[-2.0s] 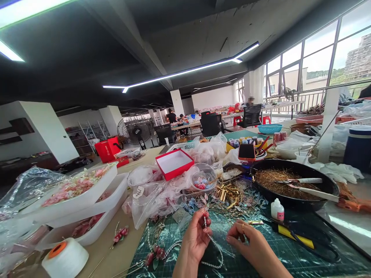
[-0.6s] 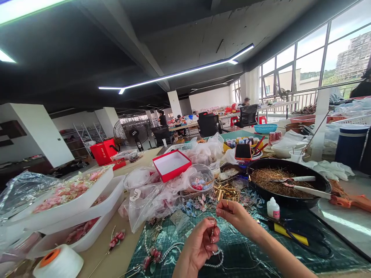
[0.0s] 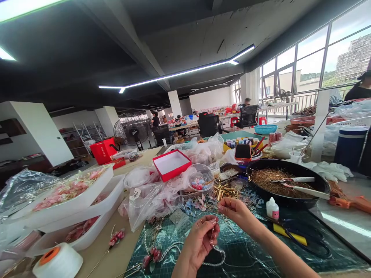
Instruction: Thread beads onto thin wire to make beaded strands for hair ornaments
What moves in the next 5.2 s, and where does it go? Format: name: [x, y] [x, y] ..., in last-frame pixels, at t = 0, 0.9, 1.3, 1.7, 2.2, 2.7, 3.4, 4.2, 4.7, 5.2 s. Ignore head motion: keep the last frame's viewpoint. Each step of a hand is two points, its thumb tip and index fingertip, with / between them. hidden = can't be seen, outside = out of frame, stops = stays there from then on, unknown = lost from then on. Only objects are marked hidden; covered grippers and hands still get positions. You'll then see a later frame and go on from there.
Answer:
pearl bead strand on thin wire: [223, 254] [220, 255] [219, 255] [219, 254] [219, 254] [220, 256] [216, 251] [217, 244] [210, 262] [200, 258]
left hand: [213, 221]/[215, 219] [216, 220]/[217, 223] [213, 218]/[214, 222] [208, 218]/[210, 224] [202, 215]/[204, 221] [211, 206]/[212, 209] [148, 237]/[145, 231] [188, 234]/[192, 239] [163, 210]/[160, 214] [169, 203]/[173, 193]
right hand: [219, 209]/[221, 213] [221, 207]/[224, 212] [223, 207]/[225, 211] [224, 207]/[226, 212] [223, 210]/[225, 214] [213, 215]/[214, 216] [213, 203]/[216, 207] [212, 208]/[216, 211] [211, 218]/[213, 221] unknown

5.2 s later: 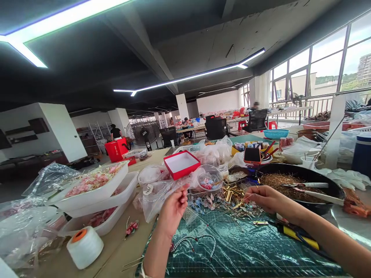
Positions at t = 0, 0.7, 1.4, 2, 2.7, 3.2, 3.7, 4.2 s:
pearl bead strand on thin wire: [213, 242] [221, 242] [218, 244] [215, 244] [223, 245] [226, 246] [227, 245] [227, 243]
left hand: [185, 194]/[188, 186] [226, 194]/[232, 204] [214, 191]/[217, 196] [210, 194]/[214, 194] [219, 198]/[223, 198] [218, 201]/[223, 200] [203, 205]/[209, 206] [192, 220]/[198, 218]

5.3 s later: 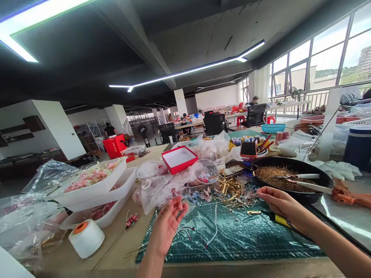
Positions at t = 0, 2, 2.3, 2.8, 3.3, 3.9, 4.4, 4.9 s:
pearl bead strand on thin wire: [216, 229] [222, 228] [227, 229] [228, 227] [225, 227] [215, 231] [226, 228] [222, 233]
left hand: [174, 202]/[182, 198] [219, 186]/[224, 184] [247, 208]/[254, 213] [234, 184]/[235, 193] [230, 183]/[234, 189] [234, 197]/[236, 194] [233, 190]/[240, 189] [226, 189]/[231, 190]
right hand: [260, 194]/[258, 197] [265, 223]/[258, 222] [242, 188]/[239, 187] [251, 178]/[248, 178] [239, 194]/[240, 199] [248, 190]/[241, 189] [233, 196]/[230, 196] [238, 191]/[238, 193]

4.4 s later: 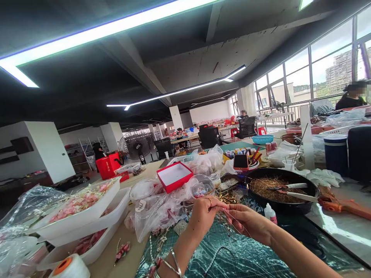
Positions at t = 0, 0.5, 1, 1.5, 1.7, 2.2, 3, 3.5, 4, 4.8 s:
pearl bead strand on thin wire: [221, 249] [218, 255] [223, 246] [229, 250] [228, 250] [227, 251] [222, 255] [221, 255] [218, 261] [218, 257]
left hand: [225, 207]/[232, 205] [219, 206]/[224, 207] [196, 216]/[199, 213] [185, 228]/[188, 223] [183, 230]/[186, 224] [187, 225]/[191, 220] [210, 214]/[215, 209] [206, 222]/[212, 224] [208, 217]/[211, 211] [224, 229]/[229, 234]
right hand: [227, 213]/[224, 213] [231, 208]/[232, 210] [256, 204]/[258, 207] [258, 210]/[264, 217] [259, 211]/[266, 218] [257, 205]/[254, 208] [217, 229]/[216, 222] [230, 218]/[233, 222] [237, 231]/[234, 229] [256, 222]/[247, 219]

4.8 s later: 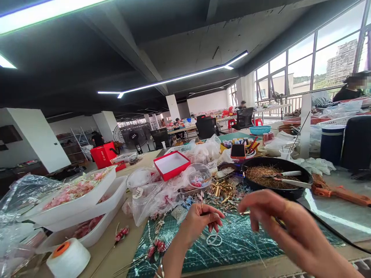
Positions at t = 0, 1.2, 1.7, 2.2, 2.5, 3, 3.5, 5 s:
pearl bead strand on thin wire: [214, 240] [220, 239] [220, 240] [220, 241] [219, 241] [216, 242] [214, 238] [216, 252]
left hand: [220, 214]/[225, 219] [218, 219]/[219, 215] [213, 212]/[223, 219] [213, 215]/[227, 215] [211, 213]/[220, 213] [207, 214]/[213, 213] [193, 219]/[199, 215] [210, 208]/[218, 221]
right hand: [256, 208]/[246, 205] [220, 223]/[213, 215] [219, 217]/[214, 215] [215, 219]/[216, 224] [223, 206]/[225, 210] [239, 210]/[240, 219] [252, 201]/[256, 212] [250, 198]/[245, 195]

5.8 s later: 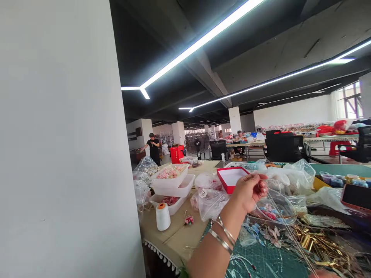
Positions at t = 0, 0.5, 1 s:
left hand: [264, 178]/[270, 183] [278, 210]/[273, 205] [297, 235]/[298, 235]

